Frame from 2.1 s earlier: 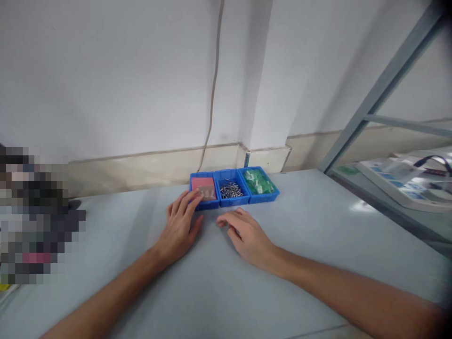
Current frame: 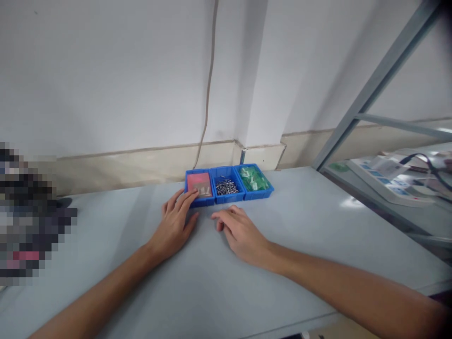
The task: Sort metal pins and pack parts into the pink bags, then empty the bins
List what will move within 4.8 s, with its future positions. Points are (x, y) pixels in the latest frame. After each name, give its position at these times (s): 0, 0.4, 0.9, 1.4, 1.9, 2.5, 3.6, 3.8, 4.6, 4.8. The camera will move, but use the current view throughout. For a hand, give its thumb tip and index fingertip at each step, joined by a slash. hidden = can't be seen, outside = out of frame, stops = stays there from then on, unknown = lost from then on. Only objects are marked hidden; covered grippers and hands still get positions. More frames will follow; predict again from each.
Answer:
right hand: (227, 224)/(211, 222) (228, 222)/(213, 219) (229, 221)/(215, 218) (226, 226)/(211, 226) (227, 222)/(213, 223) (228, 225)/(212, 224) (225, 225)/(212, 228) (225, 225)/(211, 229) (218, 236)/(205, 244) (221, 230)/(207, 234)

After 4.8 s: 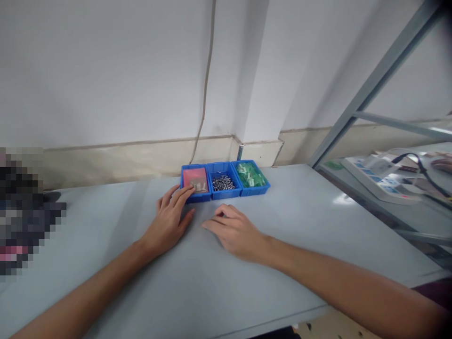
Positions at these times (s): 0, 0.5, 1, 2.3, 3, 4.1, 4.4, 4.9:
stack of pink plastic bags: (196, 180) (196, 180) (196, 180) (196, 180) (196, 180) (198, 186) (198, 188) (198, 191)
left hand: (192, 209)/(197, 190) (191, 209)/(196, 190) (190, 209)/(195, 190) (190, 209)/(195, 189) (192, 209)/(196, 189) (204, 168)/(201, 176) (208, 168)/(201, 179) (212, 165)/(201, 178)
right hand: (216, 226)/(202, 230) (217, 223)/(200, 225) (214, 233)/(197, 246) (211, 220)/(206, 221) (215, 208)/(210, 213) stops

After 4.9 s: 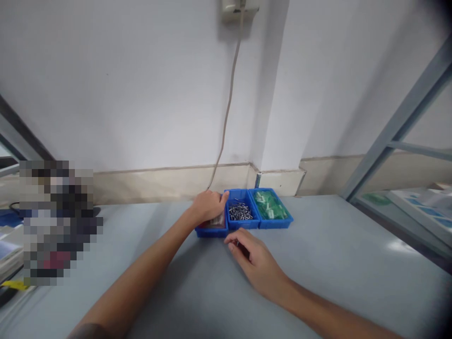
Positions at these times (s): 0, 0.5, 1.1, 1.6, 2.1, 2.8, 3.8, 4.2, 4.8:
stack of pink plastic bags: (214, 218) (213, 217) (211, 205) (193, 291) (193, 286) (193, 284) (203, 288) (203, 285) (184, 285)
left hand: (228, 192)/(218, 205) (226, 192)/(218, 204) (220, 169)/(214, 189) (214, 239)/(207, 260) outside/(213, 248) (184, 320)/(211, 278) (199, 322)/(222, 269) (198, 310)/(220, 254) (172, 235)/(182, 239)
right hand: (231, 243)/(226, 247) (236, 250)/(226, 250) (239, 263)/(230, 255) (243, 245)/(239, 230) (286, 234)/(278, 228) (290, 302)/(275, 276) (258, 238)/(252, 240) (255, 242)/(251, 248) outside/(180, 278)

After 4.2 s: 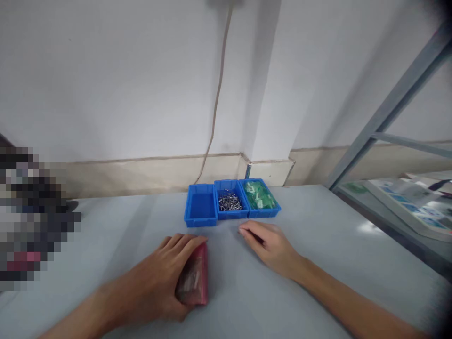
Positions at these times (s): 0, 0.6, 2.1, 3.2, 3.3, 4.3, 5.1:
stack of pink plastic bags: (191, 276) (168, 281) (176, 285) (176, 278) (176, 278) (191, 282) (203, 282)
left hand: (186, 300)/(209, 245) (158, 228)/(169, 231) (163, 234)/(173, 230) (160, 232)/(168, 232) (158, 230)/(165, 230) (175, 262)/(186, 242) (183, 280)/(193, 252)
right hand: (244, 232)/(240, 237) (179, 334)/(165, 273) outside/(160, 289) (183, 326)/(173, 238) (182, 325)/(171, 240) outside/(195, 239) (236, 315)/(213, 243)

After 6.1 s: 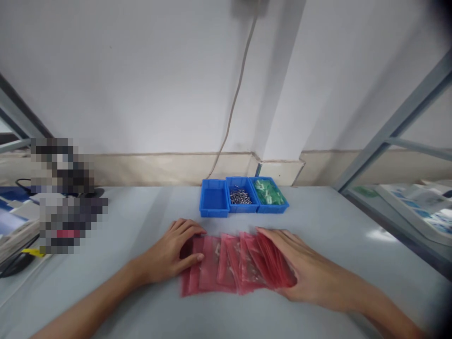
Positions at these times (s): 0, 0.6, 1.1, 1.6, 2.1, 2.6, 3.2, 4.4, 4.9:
stack of pink plastic bags: (237, 263) (245, 263) (243, 264) (246, 263) (244, 265) (247, 279) (256, 280) stops
blue plastic bin: (241, 195) (241, 195) (241, 195) (241, 195) (241, 195) (241, 195) (242, 195) (241, 197) (242, 206)
pile of metal pins: (240, 197) (240, 197) (240, 197) (240, 197) (240, 197) (240, 197) (240, 198) (240, 201) (240, 210)
left hand: (204, 256)/(208, 237) (203, 255)/(207, 237) (203, 252)/(210, 238) (207, 250)/(212, 231) (236, 255)/(236, 238) (236, 268)/(238, 251) (226, 217)/(228, 199) (216, 208)/(222, 201) (223, 211)/(231, 203)
right hand: (279, 283)/(257, 231) (299, 293)/(273, 234) (278, 263)/(265, 235) (287, 259)/(273, 231) (253, 274)/(240, 233) (255, 286)/(242, 247) (250, 203)/(245, 192) (252, 213)/(248, 211) (249, 218)/(250, 221)

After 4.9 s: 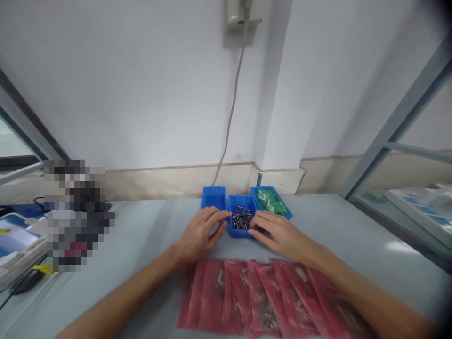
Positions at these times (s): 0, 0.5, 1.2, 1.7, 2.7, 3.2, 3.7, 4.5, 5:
blue plastic bin: (244, 217) (246, 220) (246, 220) (244, 208) (242, 218) (241, 220) (242, 221) (245, 222) (246, 222)
pile of metal pins: (242, 221) (244, 225) (246, 227) (245, 214) (240, 227) (236, 231) (235, 238) (236, 243) (236, 244)
left hand: (224, 223)/(232, 214) (243, 242)/(240, 230) (239, 243)/(237, 233) (232, 231)/(229, 232) (239, 248)/(232, 226) (246, 255)/(230, 218) (247, 257)/(230, 218) (246, 259)/(240, 230) (250, 259)/(242, 231)
right hand: (251, 230)/(252, 232) (250, 224)/(257, 236) (252, 220)/(250, 223) (258, 206)/(259, 195) (247, 219)/(254, 210) (246, 223)/(254, 209) (246, 227)/(253, 210) (253, 242)/(253, 211) (254, 239)/(256, 209)

